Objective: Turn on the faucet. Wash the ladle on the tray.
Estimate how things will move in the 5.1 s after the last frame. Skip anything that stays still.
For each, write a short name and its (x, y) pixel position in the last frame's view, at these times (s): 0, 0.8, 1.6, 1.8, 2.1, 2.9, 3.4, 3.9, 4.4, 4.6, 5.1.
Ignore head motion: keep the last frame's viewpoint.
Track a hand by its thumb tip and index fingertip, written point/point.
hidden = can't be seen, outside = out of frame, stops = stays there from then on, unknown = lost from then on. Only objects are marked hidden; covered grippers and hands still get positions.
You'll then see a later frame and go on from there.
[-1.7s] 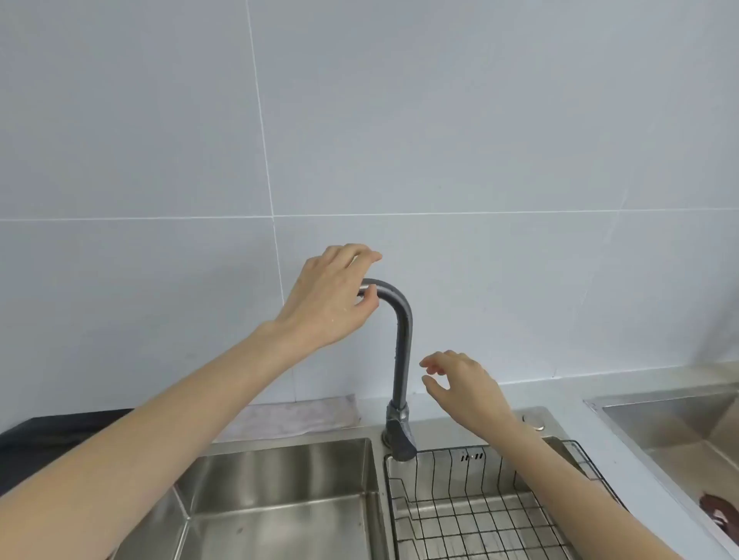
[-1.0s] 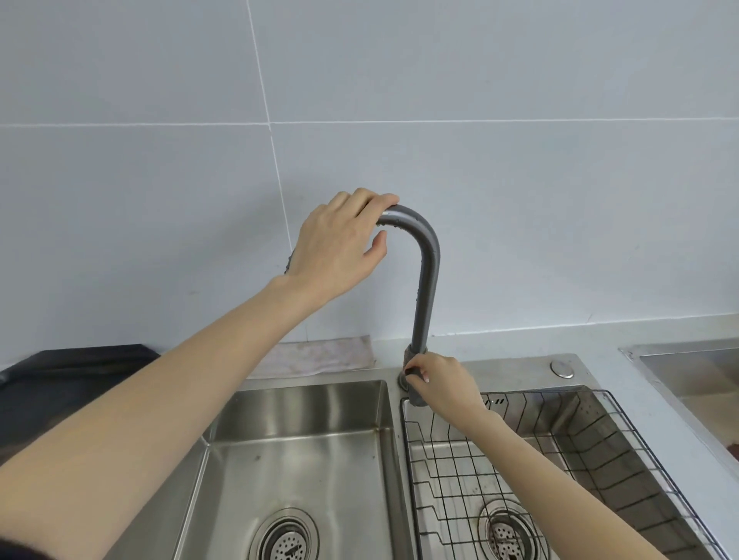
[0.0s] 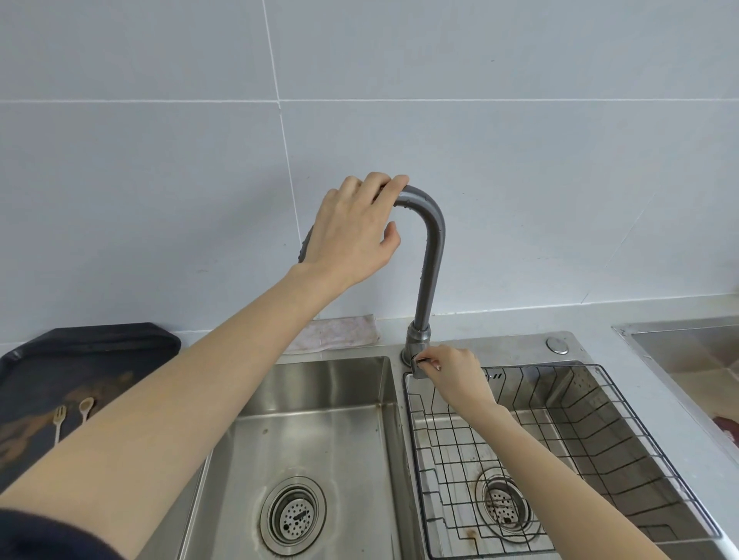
twisted metal bar spoon with fork end: (85, 412) (85, 412) (85, 412) (85, 412) (85, 412) (85, 412) (89, 496) (81, 488) (164, 438) (208, 432) (287, 412)
left hand: (382, 221)/(394, 179) (386, 225)/(399, 174) (245, 327)/(244, 271) (183, 350)/(191, 303) (111, 396)/(119, 359) (69, 498)/(55, 503) (62, 499)/(63, 510) (69, 497)/(52, 507) (138, 457)/(142, 453) (187, 453)/(191, 450) (279, 428)/(271, 432)
right hand: (423, 358)/(415, 356) (416, 372)/(415, 347) (344, 400)/(344, 355) (295, 417)/(297, 373) (208, 441)/(215, 406) (84, 501)/(91, 487) (81, 507)/(101, 490) (71, 491)/(61, 496) (142, 431)/(139, 428) (198, 411)/(193, 407) (292, 376)/(289, 373)

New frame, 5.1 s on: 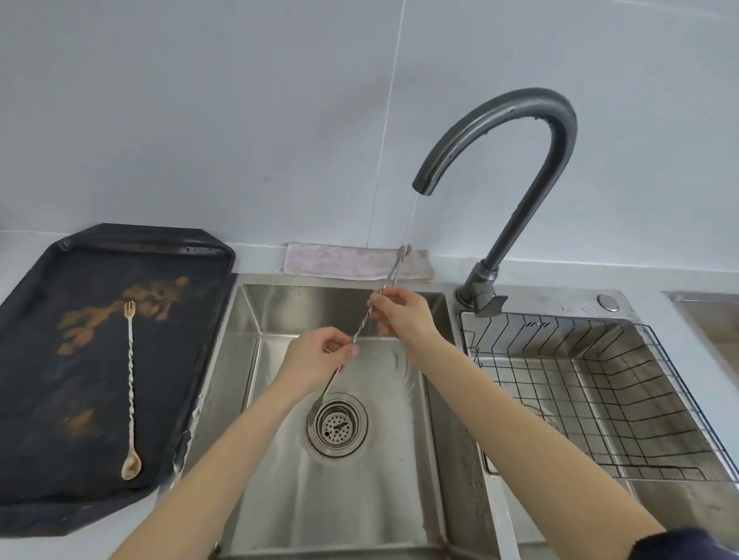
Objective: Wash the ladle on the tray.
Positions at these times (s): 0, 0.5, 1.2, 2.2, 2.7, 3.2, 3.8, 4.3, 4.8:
twisted metal bar spoon with fork end: (358, 334) (383, 324) (378, 330) (379, 336) (410, 279) (408, 295) (413, 299) (414, 297) (405, 275)
left hand: (359, 346)/(356, 349) (371, 350)/(373, 356) (368, 353)/(373, 356) (379, 336)/(394, 318) (397, 285)/(415, 282) (412, 270)/(411, 275) (415, 233)/(423, 232) (421, 231)/(431, 233) (422, 219)/(430, 211)
right hand: (372, 299)/(372, 296) (398, 255)/(399, 252) (403, 251)/(386, 247) (411, 249)/(402, 246) (408, 334)/(392, 350) (401, 343)/(387, 344) (398, 346)/(397, 352) (399, 340)/(397, 344) (392, 298)/(387, 313)

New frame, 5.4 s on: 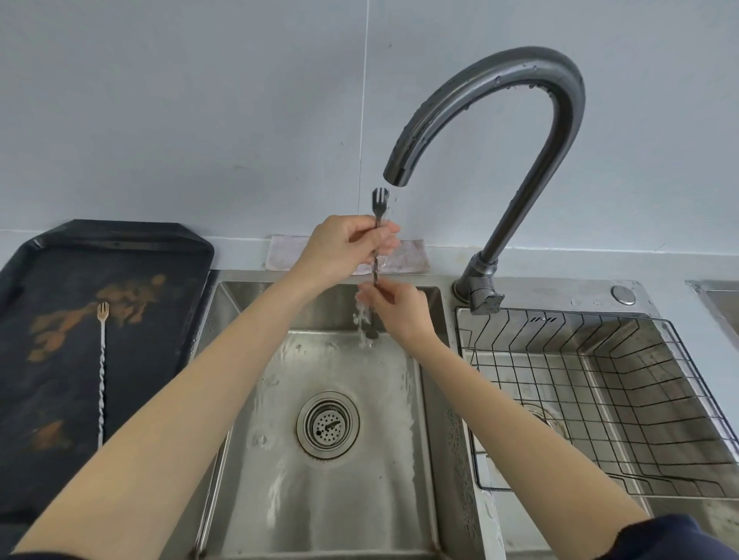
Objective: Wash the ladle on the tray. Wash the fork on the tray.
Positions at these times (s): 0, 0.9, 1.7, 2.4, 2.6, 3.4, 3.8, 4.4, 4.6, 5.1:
twisted metal bar spoon with fork end: (376, 266) (335, 361) (338, 401) stops
twisted metal bar spoon with fork end: (102, 393) (102, 393) (102, 393) (102, 393) (102, 393) (102, 393) (103, 399) (116, 367) (154, 361) (291, 341)
left hand: (385, 225)/(397, 223) (297, 344)/(303, 345) (301, 392)/(305, 391) (288, 391)/(283, 381) (261, 380)/(259, 367) (106, 381)/(81, 400) (111, 385)/(96, 397) (120, 361)/(113, 376) (158, 346)/(158, 354) (293, 324)/(296, 326)
right hand: (366, 282)/(363, 294) (379, 376)/(377, 375) (385, 397)/(379, 398) (332, 398)/(344, 379) (306, 394)/(317, 375) (90, 415)/(106, 416) (92, 427)/(114, 407) (103, 402)/(115, 395) (149, 394)/(158, 386) (303, 388)/(292, 381)

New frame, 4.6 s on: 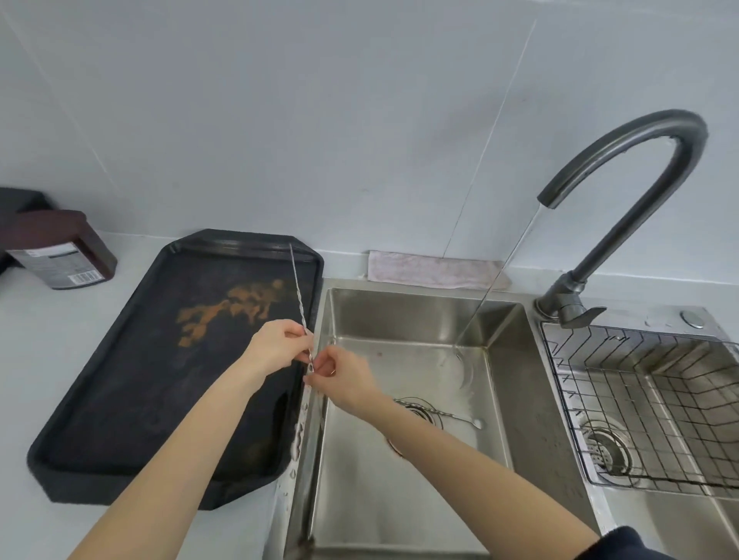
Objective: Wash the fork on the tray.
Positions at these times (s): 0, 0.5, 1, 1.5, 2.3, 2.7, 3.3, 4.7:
twisted metal bar spoon with fork end: (308, 348) (418, 338) (487, 339) (504, 334) (495, 327) (470, 317) (463, 336) (496, 296)
left hand: (313, 335)/(316, 341) (425, 322)/(428, 324) (499, 278)/(497, 284) (513, 258)/(517, 261) (492, 253)/(500, 262) (425, 293)/(410, 284) (449, 371)/(452, 379) (494, 300)/(494, 307)
right hand: (305, 376)/(313, 370) (429, 380)/(415, 374) (490, 383)/(469, 377) (497, 370)/(490, 369) (492, 362)/(485, 364) (514, 325)/(497, 314) (489, 271)/(477, 270) (508, 237)/(494, 234)

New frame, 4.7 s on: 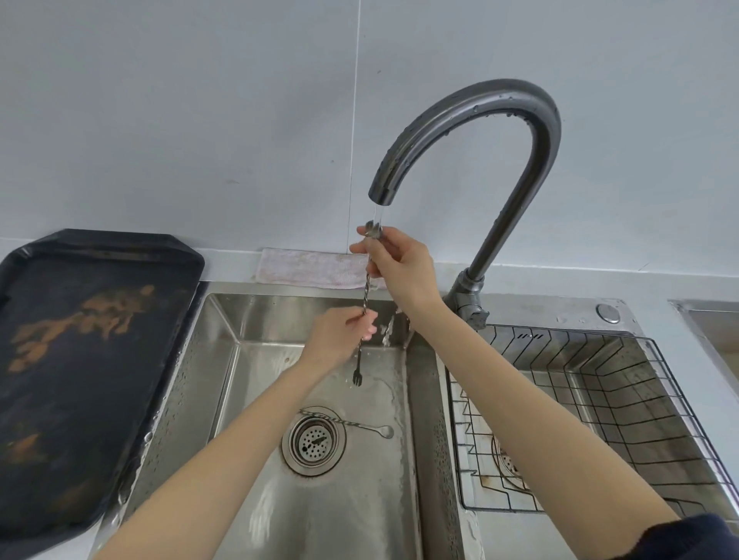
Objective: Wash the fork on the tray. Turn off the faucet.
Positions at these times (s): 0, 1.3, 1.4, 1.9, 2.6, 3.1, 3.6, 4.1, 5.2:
gray faucet lever handle: (475, 318) (475, 318) (475, 318) (475, 318) (475, 318) (475, 318) (475, 318) (475, 301) (469, 297)
twisted metal bar spoon with fork end: (365, 304) (324, 349) (321, 365) (315, 435) (319, 447) stops
left hand: (370, 307)/(377, 314) (306, 324)/(315, 324) (297, 345)/(306, 344) (278, 429)/(286, 429) (273, 435)/(282, 443) (297, 400)/(305, 402) (374, 337)/(372, 314) (512, 186)/(528, 142) (488, 171)/(506, 87)
right hand: (369, 237)/(356, 233) (366, 373)/(363, 373) (366, 387)/(365, 385) (367, 431)/(360, 432) (372, 439)/(363, 440) (371, 417)/(364, 407) (412, 367)/(406, 356) (489, 309)/(475, 297) (473, 293)/(462, 284)

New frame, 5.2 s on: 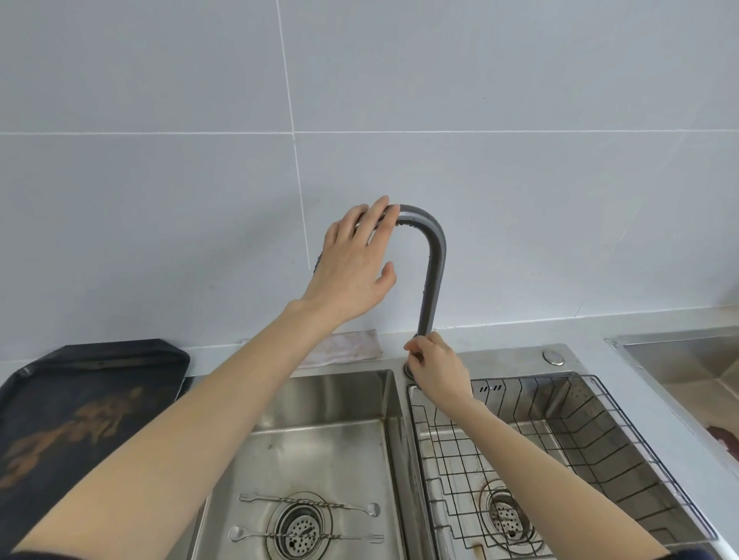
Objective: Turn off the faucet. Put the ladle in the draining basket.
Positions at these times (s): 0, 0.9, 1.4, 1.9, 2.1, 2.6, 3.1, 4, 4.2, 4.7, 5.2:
twisted metal bar spoon with fork end: (309, 502) (309, 502) (309, 502) (308, 502) (307, 503) (300, 480) (307, 448) (501, 439) (518, 440) (511, 452) (510, 457)
left hand: (386, 260)/(388, 208) (283, 419)/(283, 389) (282, 481)/(286, 457) (277, 498)/(288, 479) (278, 493)/(287, 482) (276, 465)/(279, 462) (279, 441)/(281, 440) (472, 432)/(476, 427) (491, 433)/(495, 427) (480, 443)/(487, 441) (477, 452)/(485, 450)
right hand: (415, 352)/(407, 346) (344, 468)/(336, 455) (346, 483)/(338, 477) (351, 498)/(339, 492) (348, 496)/(338, 495) (339, 471)/(333, 465) (356, 447)/(349, 443) (545, 436)/(540, 434) (557, 432)/(550, 431) (547, 444)/(538, 443) (544, 449)/(536, 448)

